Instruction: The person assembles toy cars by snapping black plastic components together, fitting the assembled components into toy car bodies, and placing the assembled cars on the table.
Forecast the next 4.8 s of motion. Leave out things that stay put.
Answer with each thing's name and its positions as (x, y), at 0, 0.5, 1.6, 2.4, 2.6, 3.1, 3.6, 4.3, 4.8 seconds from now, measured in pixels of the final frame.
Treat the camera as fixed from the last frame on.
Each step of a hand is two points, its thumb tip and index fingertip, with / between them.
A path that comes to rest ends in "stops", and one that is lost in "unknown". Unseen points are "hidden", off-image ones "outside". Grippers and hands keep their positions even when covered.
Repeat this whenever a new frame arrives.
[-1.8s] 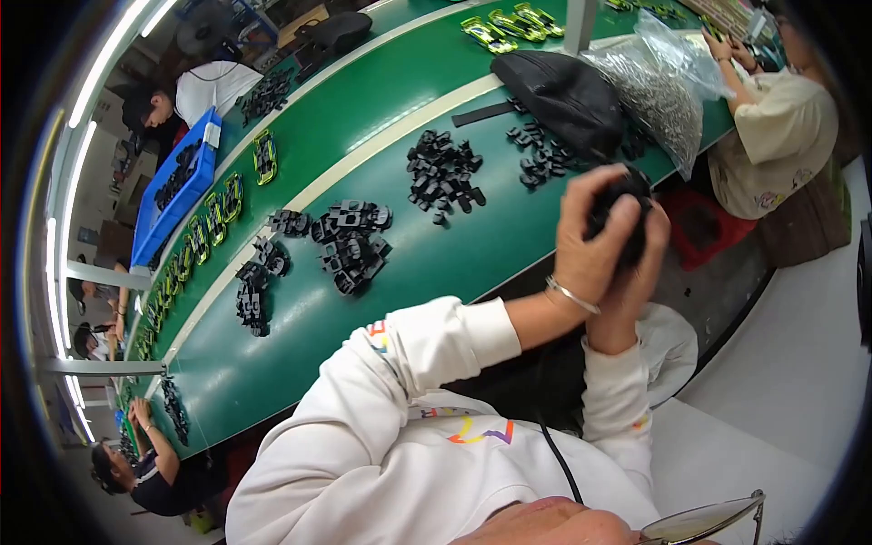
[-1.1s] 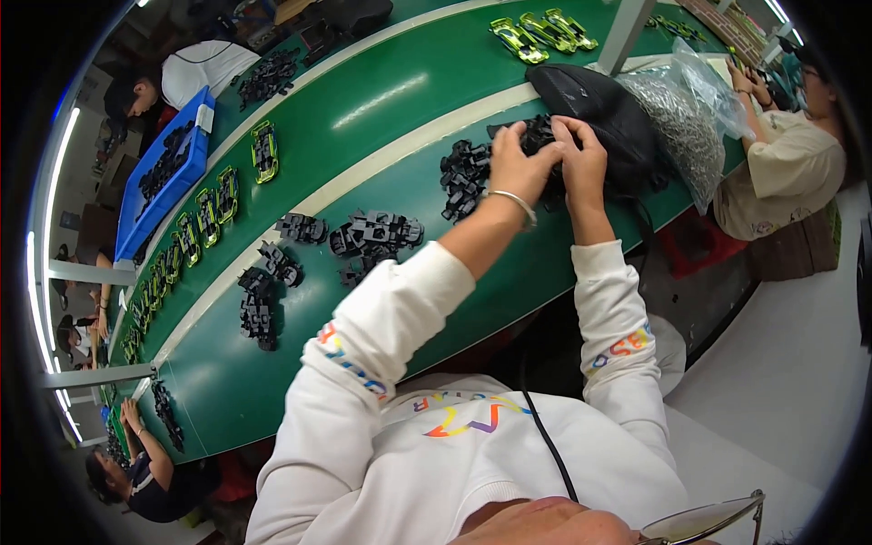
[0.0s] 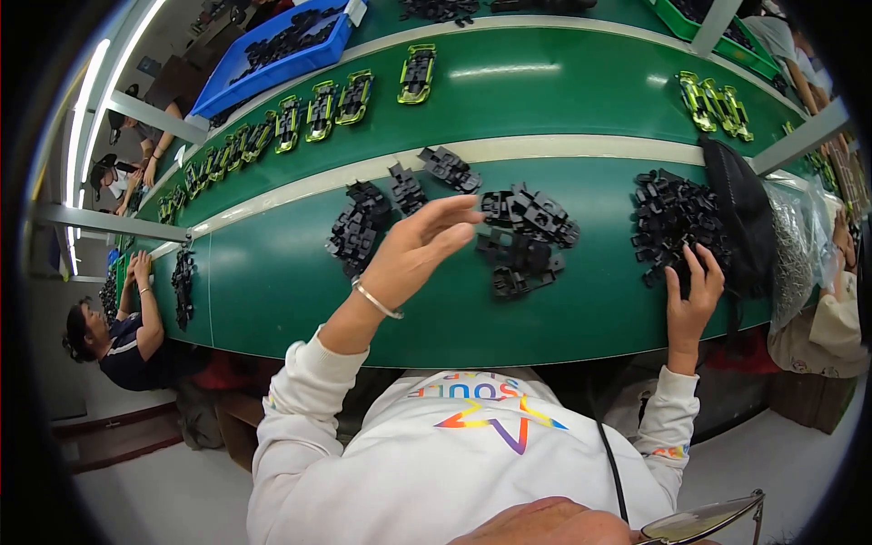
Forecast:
black toy car chassis: hidden hidden (532, 174) (521, 168) (519, 167) (522, 171) (520, 198) (528, 194) (515, 194)
left hand: (469, 230)/(476, 203) (411, 274)/(409, 241) (518, 168)/(522, 169) (521, 203)/(514, 181) (522, 213)/(510, 182) (522, 223)/(506, 190) (512, 202)/(511, 183) (520, 213)/(509, 184) (519, 218)/(501, 172)
right hand: (671, 269)/(688, 249) (678, 278)/(683, 264) (674, 258)/(684, 234) (549, 198)/(546, 187) (549, 193)/(545, 182) (539, 202)/(545, 193) (546, 229)/(558, 197) (534, 232)/(563, 206) (529, 218)/(537, 206)

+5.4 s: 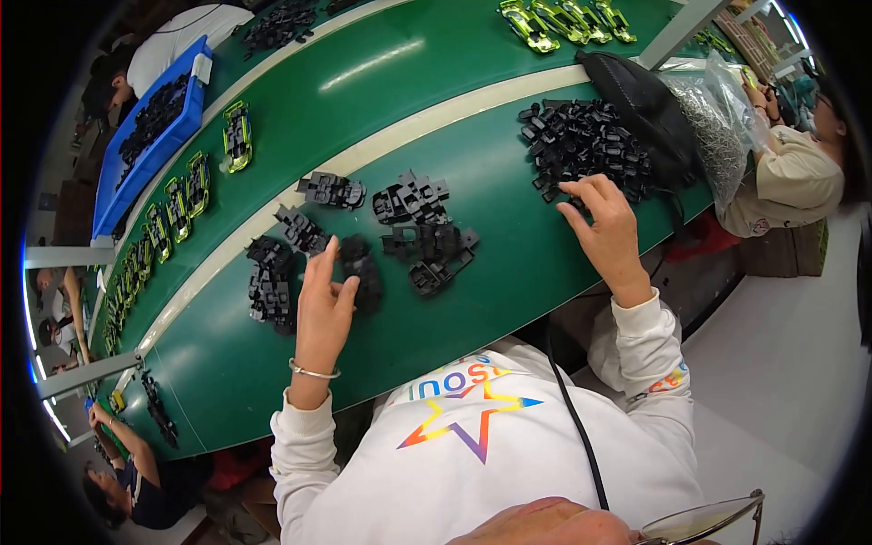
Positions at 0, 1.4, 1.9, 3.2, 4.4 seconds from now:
black toy car chassis: (405, 200) (411, 198) (423, 200) (408, 210) hidden
small black plastic seat piece: hidden (526, 213) (449, 207) hidden hidden
left hand: (353, 282)/(336, 239) (397, 202)/(401, 185) (412, 205)/(403, 182) (427, 229)/(387, 181) (431, 218)/(445, 175)
right hand: (564, 207)/(568, 187) (538, 224)/(529, 205) (468, 207)/(458, 188) (431, 215)/(431, 207) (564, 206)/(557, 197)

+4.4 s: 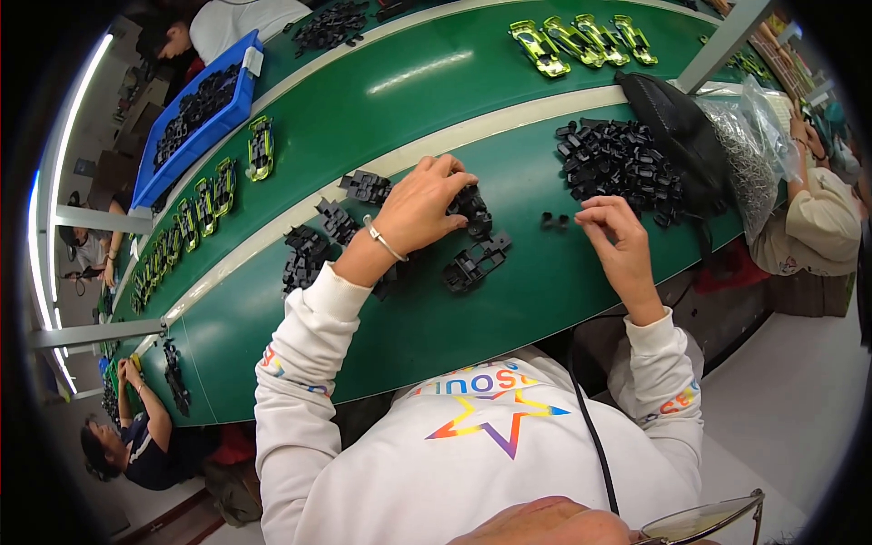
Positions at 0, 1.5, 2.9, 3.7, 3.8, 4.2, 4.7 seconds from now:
black toy car chassis: (467, 207) (467, 228) (406, 211) (415, 225) (419, 223) (418, 219) (429, 218)
small black plastic seat piece: (555, 221) (472, 203) hidden hidden hidden hidden hidden
left hand: (461, 224)/(477, 183) (442, 197)/(463, 211) (423, 209)/(434, 188) (404, 228)/(411, 200) (416, 232)/(415, 199) (436, 236)/(401, 186) (445, 236)/(412, 183)
right hand: (591, 222)/(584, 213) (491, 210)/(481, 201) (461, 220)/(431, 200) (445, 226)/(442, 196) (443, 227)/(442, 200) (446, 225)/(443, 207) (451, 216)/(455, 214)

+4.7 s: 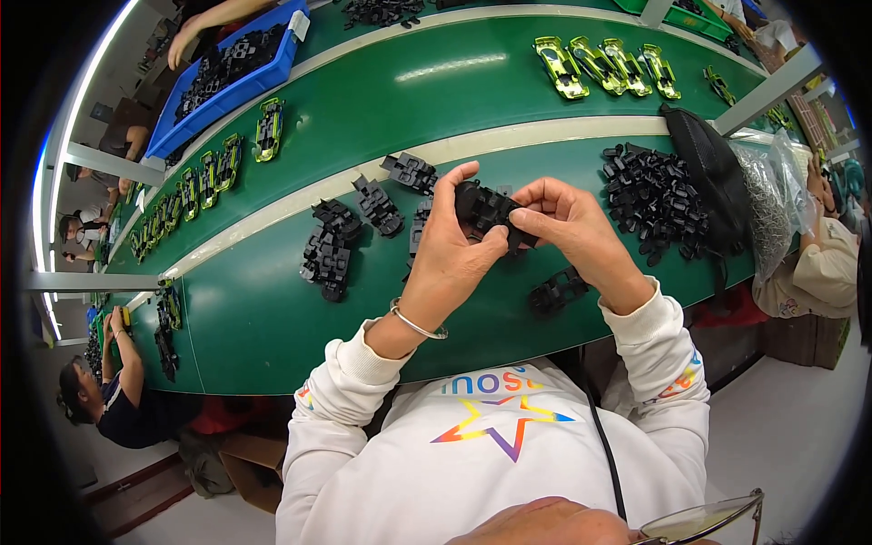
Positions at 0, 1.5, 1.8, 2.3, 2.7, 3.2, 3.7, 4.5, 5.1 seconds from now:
black toy car chassis: (489, 211) (475, 200) (476, 201) (483, 198) (487, 200) (461, 155) (475, 169) (479, 161) (479, 161)
black toy car chassis: (510, 236) (510, 236) (510, 236) (510, 236) (510, 236) (510, 236) (510, 236) (521, 228) (494, 212)
small black plastic seat piece: hidden hidden hidden hidden hidden hidden hidden (617, 186) (557, 206)
left hand: (502, 231)/(475, 173) (465, 212)/(450, 177) (487, 217)/(462, 169) (492, 208)/(466, 168) (489, 207)/(467, 167) (457, 148)/(448, 126) (458, 157)/(450, 123) (512, 222)/(508, 206) (477, 187)/(518, 198)
right hand: (513, 213)/(514, 211) (513, 213)/(509, 184) (500, 191)/(497, 193) (498, 194)/(505, 200) (502, 194)/(505, 203) (603, 206)/(598, 190) (592, 279)/(578, 267) (619, 194)/(624, 180) (565, 208)/(556, 185)

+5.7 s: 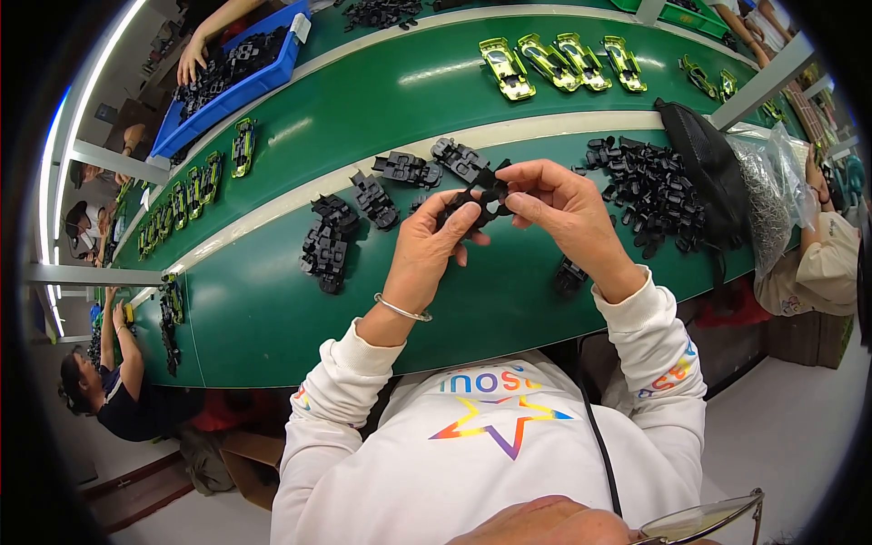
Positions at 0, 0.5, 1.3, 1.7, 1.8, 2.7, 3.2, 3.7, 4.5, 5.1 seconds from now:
black toy car chassis: (473, 207) (472, 203) (476, 193) (484, 191) (484, 193) (487, 213) (488, 213) (491, 212) (500, 220) (502, 222)
left hand: (467, 204)/(471, 199) (467, 190)/(468, 198) (479, 184)/(464, 185) (486, 188)/(472, 181) (483, 186)/(473, 184) (490, 210)/(477, 192) (500, 230)/(481, 199) (499, 226)/(488, 200) (502, 223)/(495, 206) (503, 223)/(494, 211)
right hand: (512, 197)/(500, 175) (502, 199)/(499, 183) (487, 206)/(487, 169) (491, 200)/(487, 176) (491, 203)/(487, 178) (498, 205)/(501, 204) (504, 205)/(505, 207) (504, 202)/(505, 205) (517, 221)/(511, 210) (516, 230)/(509, 214)

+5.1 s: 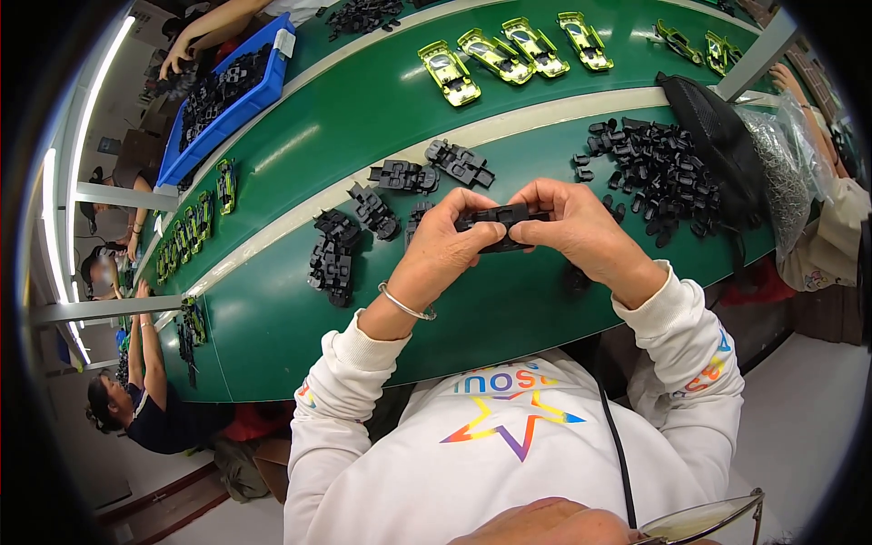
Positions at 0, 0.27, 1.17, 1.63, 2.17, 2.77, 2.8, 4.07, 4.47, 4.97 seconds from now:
black toy car chassis: (576, 278) (576, 278) (576, 278) (576, 278) (576, 278) (604, 250) (605, 247) (520, 215) (515, 208) (517, 204)
small black plastic seat piece: hidden hidden hidden (613, 208) (610, 209) (621, 184) (623, 184) (535, 199) (531, 196) hidden
left hand: (500, 228)/(491, 214) (495, 227)/(493, 209) (490, 214)/(484, 204) (496, 233)/(496, 209) (579, 261)/(559, 228) (594, 278)/(592, 231) (593, 276)/(592, 231) (518, 217)/(517, 185) (515, 208)/(509, 176) (520, 216)/(509, 176)
right hand: (514, 234)/(507, 216) (517, 228)/(508, 208) (545, 214)/(529, 178) (627, 193)/(626, 177) (616, 222)/(618, 201) (633, 203)/(622, 180) (634, 202)/(624, 180) (565, 205)/(553, 195) (559, 206)/(528, 188) (545, 203)/(532, 171)

